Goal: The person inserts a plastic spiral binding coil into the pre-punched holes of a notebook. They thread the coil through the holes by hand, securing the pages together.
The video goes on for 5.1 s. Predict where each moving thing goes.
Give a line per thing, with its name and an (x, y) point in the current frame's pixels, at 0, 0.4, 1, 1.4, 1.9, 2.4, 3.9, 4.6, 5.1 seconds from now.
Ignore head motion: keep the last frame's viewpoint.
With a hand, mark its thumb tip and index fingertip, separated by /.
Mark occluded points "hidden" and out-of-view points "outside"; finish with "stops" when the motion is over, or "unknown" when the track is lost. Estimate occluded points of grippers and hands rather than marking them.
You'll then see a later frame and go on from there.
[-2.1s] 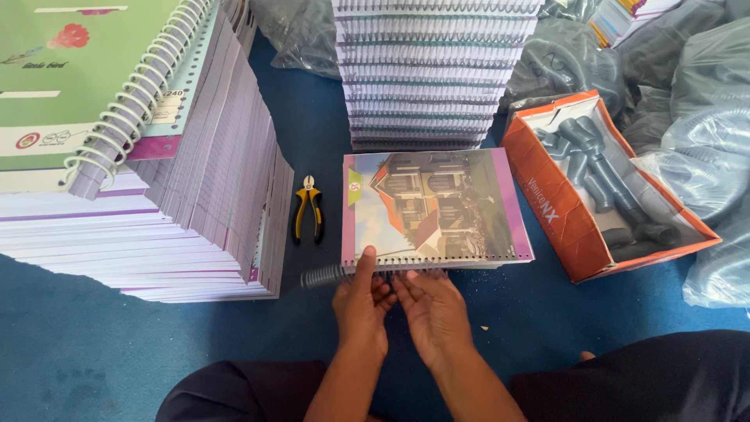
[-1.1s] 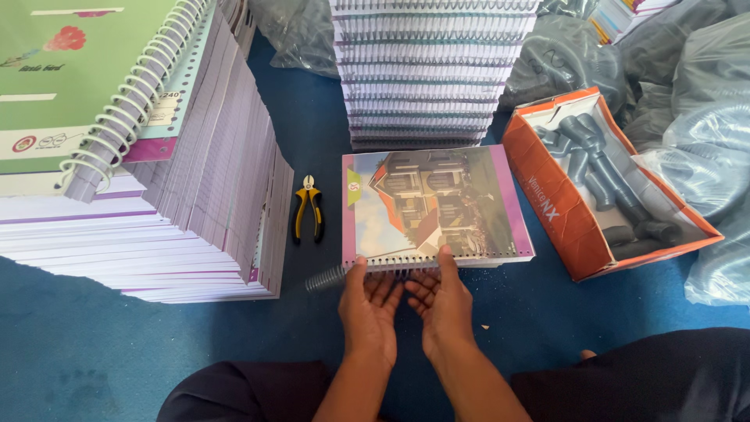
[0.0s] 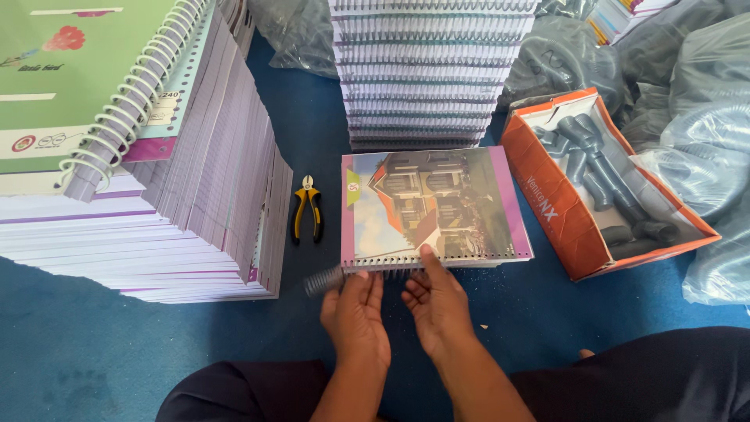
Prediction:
left hand: (361, 271)/(353, 269) (351, 257)/(358, 266) (360, 255)/(362, 266) (368, 260)/(365, 268) (368, 259)/(367, 263) (358, 269)/(353, 266) (358, 258)/(370, 265) (363, 262)/(362, 263) (353, 264)/(357, 259)
right hand: (426, 252)/(420, 262) (419, 263)/(421, 261) (424, 263)/(425, 259) (435, 256)/(426, 260) (457, 253)/(433, 258) (451, 247)/(425, 262) (421, 261)/(423, 265) (423, 256)/(416, 269) (459, 255)/(432, 267)

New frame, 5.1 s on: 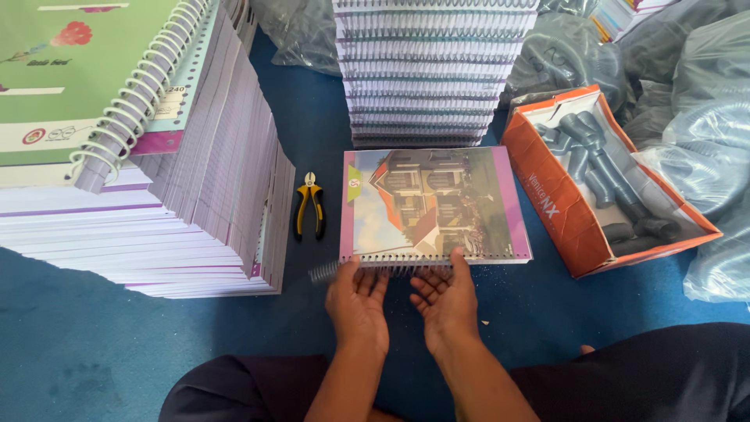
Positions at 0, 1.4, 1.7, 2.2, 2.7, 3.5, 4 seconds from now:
left hand: (353, 259)/(358, 255) (365, 251)/(368, 261) (378, 258)/(370, 258) (371, 255)/(371, 260) (371, 256)/(370, 258) (367, 261)/(368, 255) (352, 248)/(368, 252)
right hand: (460, 251)/(432, 264) (418, 263)/(420, 258) (426, 255)/(416, 256) (427, 254)/(420, 258) (465, 252)/(437, 254) (465, 243)/(446, 246) (447, 256)/(438, 250)

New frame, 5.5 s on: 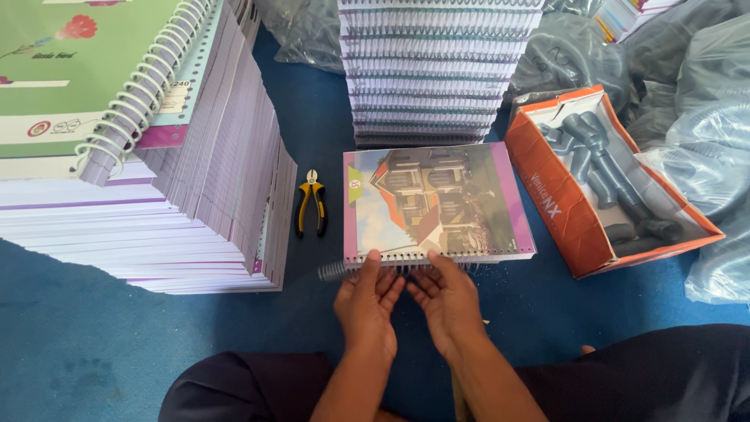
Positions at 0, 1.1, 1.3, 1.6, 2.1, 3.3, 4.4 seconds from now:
right hand: (434, 254)/(430, 258) (475, 250)/(451, 257) (475, 245)/(453, 254) (447, 254)/(439, 249) (437, 257)/(433, 253) (430, 258)/(424, 259) (476, 244)/(450, 257)

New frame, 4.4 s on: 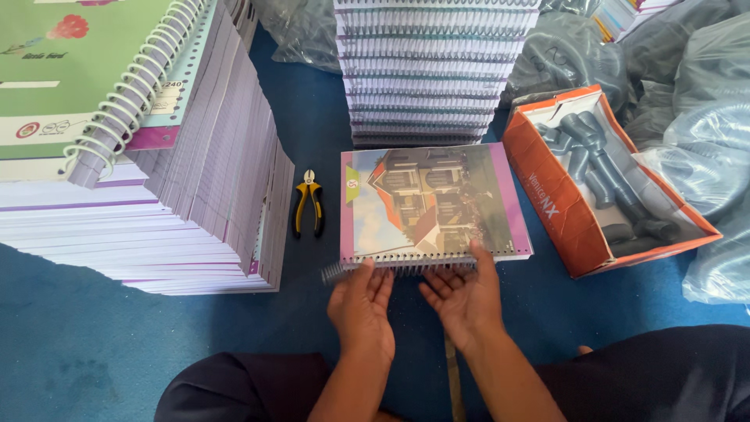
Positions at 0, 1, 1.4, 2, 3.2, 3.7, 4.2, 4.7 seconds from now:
left hand: (366, 262)/(365, 265) (364, 266)/(364, 260) (349, 250)/(358, 267) (344, 249)/(349, 265) (352, 254)/(348, 264) (363, 264)/(350, 259) (389, 267)/(369, 257) (360, 269)/(348, 265)
right hand: (473, 245)/(448, 257) (425, 252)/(425, 265) (446, 258)/(443, 257) (461, 256)/(453, 257) (478, 245)/(452, 257) (447, 249)/(441, 257) (437, 253)/(433, 261) (435, 255)/(430, 261)

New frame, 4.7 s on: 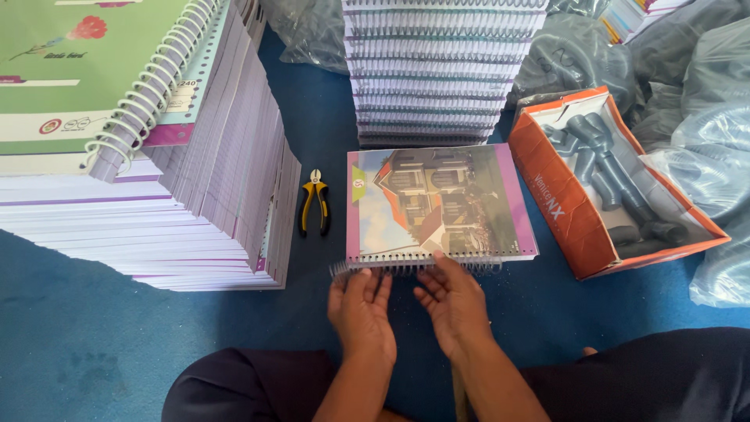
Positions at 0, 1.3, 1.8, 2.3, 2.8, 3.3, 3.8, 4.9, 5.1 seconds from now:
left hand: (366, 268)/(354, 264) (369, 269)/(354, 258) (363, 247)/(360, 260) (361, 256)/(353, 260) (380, 255)/(368, 260) (402, 256)/(390, 258) (356, 264)/(358, 259) (362, 259)/(352, 254) (365, 253)/(357, 262)
right hand: (440, 255)/(436, 261) (495, 242)/(474, 255) (477, 249)/(456, 253) (477, 250)/(464, 255) (484, 250)/(468, 253) (459, 261)/(457, 258) (458, 255)/(453, 257) (468, 249)/(461, 261) (508, 254)/(485, 257)

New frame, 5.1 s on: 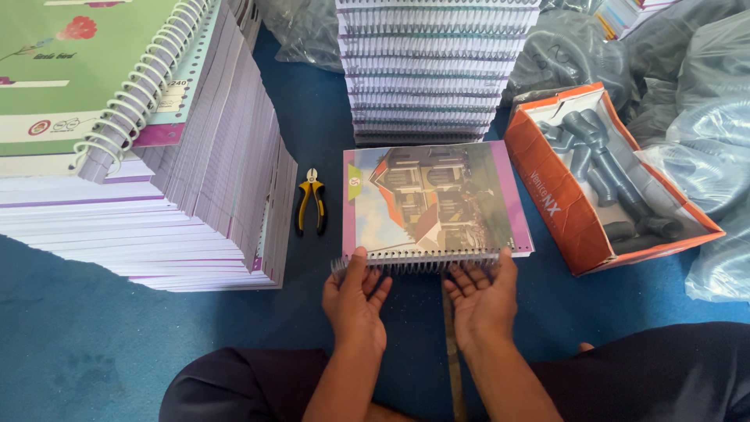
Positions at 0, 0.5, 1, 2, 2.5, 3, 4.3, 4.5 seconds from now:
left hand: (361, 253)/(353, 262) (362, 267)/(342, 255) (353, 250)/(356, 260) (364, 256)/(352, 264) (372, 262)/(356, 263) (372, 275)/(347, 264) (353, 255)/(347, 261) (357, 267)/(332, 262)
right hand: (504, 253)/(481, 256) (503, 251)/(479, 255) (481, 248)/(472, 249) (465, 257)/(464, 255) (467, 251)/(461, 260) (463, 258)/(461, 271) (481, 253)/(479, 255) (484, 248)/(474, 260)

